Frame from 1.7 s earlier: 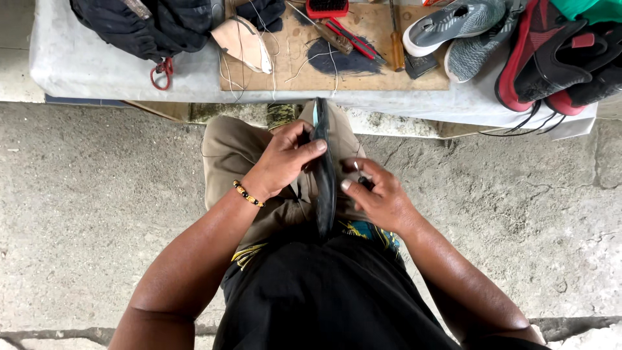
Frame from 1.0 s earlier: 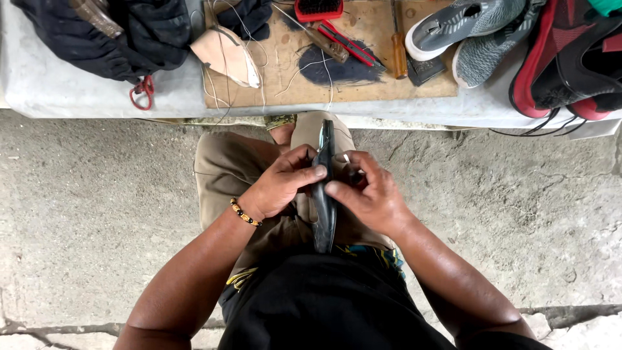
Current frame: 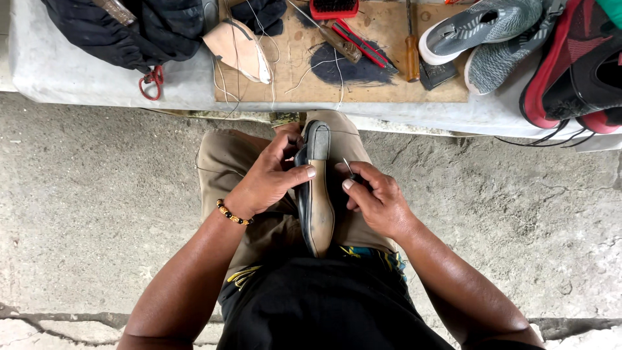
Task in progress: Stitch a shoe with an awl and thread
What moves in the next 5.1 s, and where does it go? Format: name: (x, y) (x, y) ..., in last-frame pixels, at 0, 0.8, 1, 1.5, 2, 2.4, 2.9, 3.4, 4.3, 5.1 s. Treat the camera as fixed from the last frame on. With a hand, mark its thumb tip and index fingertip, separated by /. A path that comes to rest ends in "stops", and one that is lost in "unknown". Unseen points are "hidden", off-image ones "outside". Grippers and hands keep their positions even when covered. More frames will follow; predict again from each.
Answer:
black flat shoe with tan sole: (316, 190) (318, 188) (318, 187) (326, 185) (330, 179) (329, 185) (326, 184) (327, 184) (339, 197) (337, 200)
red-handled awl: (358, 180) (369, 154) (367, 153) (383, 151) (378, 148) (372, 146) (365, 145) (370, 145) (359, 139) hidden
thin black stitching thread: hidden hidden hidden hidden hidden hidden hidden hidden (241, 137) (240, 154)
left hand: (321, 165)/(308, 142) (329, 173)/(318, 121) (330, 170)/(320, 117) (337, 146)/(333, 133) (345, 153)/(337, 135) (345, 156)/(339, 141) (341, 157)/(336, 139) (340, 150)/(332, 137) (319, 145)/(318, 141) (323, 150)/(333, 142)
right hand: (348, 184)/(342, 170) (354, 156)/(356, 143) (352, 157)/(353, 145) (373, 155)/(368, 144) (367, 148)/(365, 142) (361, 152)/(357, 145) (354, 151)/(352, 146) (356, 149)/(356, 138) (360, 139)/(347, 138) (351, 148)/(350, 159)

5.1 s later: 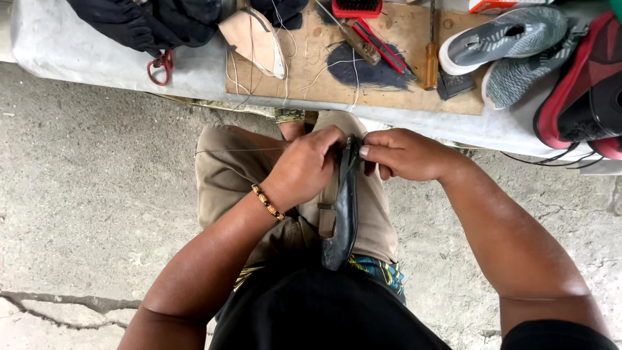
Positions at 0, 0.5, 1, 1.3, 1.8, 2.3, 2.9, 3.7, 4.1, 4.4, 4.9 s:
black flat shoe with tan sole: (343, 204) (340, 204) (340, 203) (340, 204) (340, 203) (329, 200) (328, 201) (332, 197) stops
red-handled awl: hidden hidden hidden hidden (387, 157) (388, 157) (360, 163) (377, 153) (393, 173) (469, 162) (404, 155)
thin black stitching thread: (248, 150) (255, 141) (254, 143) (258, 144) (257, 144) (363, 136) (283, 142) (357, 143) (367, 143) (421, 129) (368, 138)
left hand: (334, 152)/(345, 145) (327, 155)/(339, 153) (330, 156)/(340, 154) (331, 155)/(344, 154) (335, 152)/(345, 149) (339, 165)/(341, 125) (259, 113)/(259, 97) (347, 165)/(343, 120) (346, 164)/(342, 121) (341, 162)/(338, 120) (339, 166)/(339, 123)
right hand: (362, 153)/(359, 164) (357, 150)/(362, 164) (356, 152)/(369, 167) (356, 152)/(374, 167) (357, 148)/(386, 166) (394, 141)/(384, 151) (328, 163)/(349, 160) (367, 154)/(365, 139) (388, 163)/(375, 156) (492, 141)/(467, 136) (385, 156)/(383, 146)

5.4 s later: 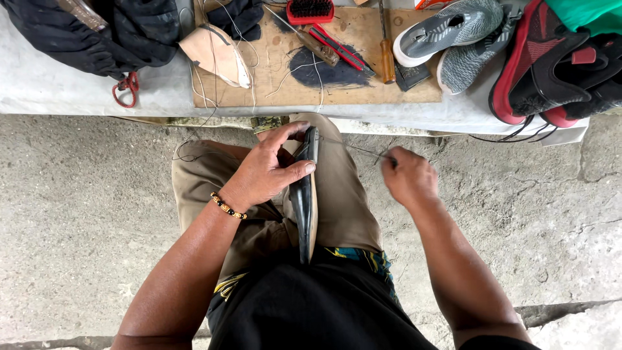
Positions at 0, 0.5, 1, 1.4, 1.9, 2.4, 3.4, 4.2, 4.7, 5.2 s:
red-handled awl: (391, 159) (367, 155) (337, 148) (339, 147) (336, 150) (337, 148) (368, 131) (332, 124) (335, 115) (371, 147)
thin black stitching thread: (355, 148) (193, 150) (193, 150) (292, 137) (293, 139) (296, 141) (317, 149) stops
left hand: (311, 165)/(305, 125) (310, 164)/(302, 125) (292, 136)/(301, 122) (266, 137)/(256, 154) (305, 151)/(292, 147) (290, 149)/(276, 143) (324, 188)/(302, 193) (318, 180)/(307, 179) (319, 189)/(307, 188) (300, 180)/(294, 175)
right hand: (381, 161)/(384, 159) (330, 147)/(327, 145) (305, 150)/(327, 152) (306, 149)/(327, 153) (306, 153)/(330, 160) (306, 153)/(326, 152) (365, 127)/(358, 113) (345, 120)/(337, 110) (340, 103)/(334, 97) (381, 113)/(362, 124)

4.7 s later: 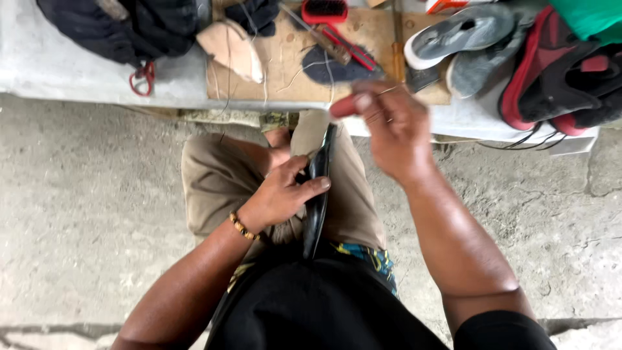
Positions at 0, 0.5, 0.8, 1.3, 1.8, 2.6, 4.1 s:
black flat shoe with tan sole: (318, 191) (309, 184) (308, 188) (305, 196) (329, 187) (310, 193) (310, 179)
red-handled awl: (350, 105) (381, 141) (362, 159) (355, 168) (354, 167) (356, 162) (377, 28)
left hand: (328, 180)/(316, 179) (309, 171)/(303, 166) (304, 174)/(300, 169) (288, 200)/(284, 181) (321, 226)/(310, 221) (323, 200)/(304, 192) (317, 158)/(304, 144)
right hand: (355, 93)/(350, 87) (394, 108)/(373, 119) (354, 156)/(350, 149) (345, 172)/(340, 163) (348, 162)/(342, 157) (345, 177)/(340, 161) (349, 57)/(348, 39)

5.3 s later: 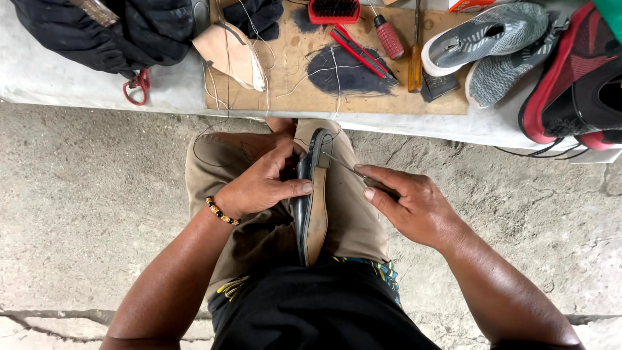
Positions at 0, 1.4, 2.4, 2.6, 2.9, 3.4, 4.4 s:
black flat shoe with tan sole: (311, 197) (311, 198) (324, 196) (322, 193) (322, 190) (321, 191) (324, 197)
brown wooden-handled awl: (381, 186) (379, 182) (391, 160) (387, 159) (383, 168) (388, 157) (391, 170)
left hand: (313, 186)/(306, 163) (313, 183)/(307, 160) (330, 186)/(319, 163) (327, 186)/(319, 163) (327, 184)/(316, 162) (328, 176)/(317, 161) (331, 181)/(323, 163)
right hand: (366, 189)/(358, 166) (364, 184)/(355, 164) (391, 176)/(369, 158) (386, 174)/(364, 158) (387, 176)/(362, 175) (381, 169)/(361, 165) (396, 175)/(373, 172)

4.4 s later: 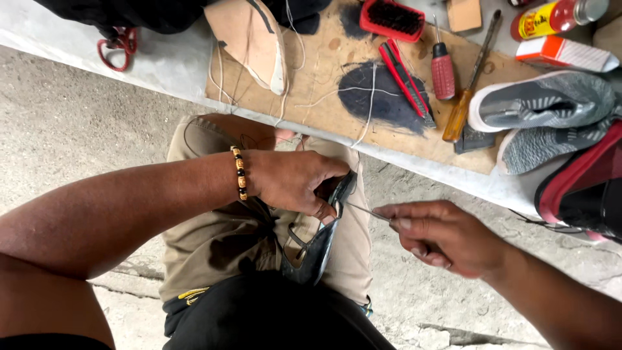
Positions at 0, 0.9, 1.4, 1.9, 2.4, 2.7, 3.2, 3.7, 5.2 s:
brown wooden-handled awl: (400, 226) (394, 225) (397, 228) (399, 230) (366, 203) (368, 201) (376, 205) (377, 205) (403, 247)
left hand: (332, 218)/(327, 192) (332, 220)/(330, 197) (335, 220)/(333, 197) (344, 213)/(353, 180) (359, 231)/(372, 159) (355, 226)/(368, 162) (354, 221)/(372, 166) (336, 206)/(332, 147) (328, 205)/(335, 183)
right hand: (402, 227)/(377, 213) (392, 225)/(367, 213) (381, 235)/(369, 208) (383, 229)/(371, 201) (369, 207)/(362, 201) (358, 197)/(359, 204) (355, 198)/(365, 214) (370, 201)/(379, 179) (390, 245)/(372, 219)

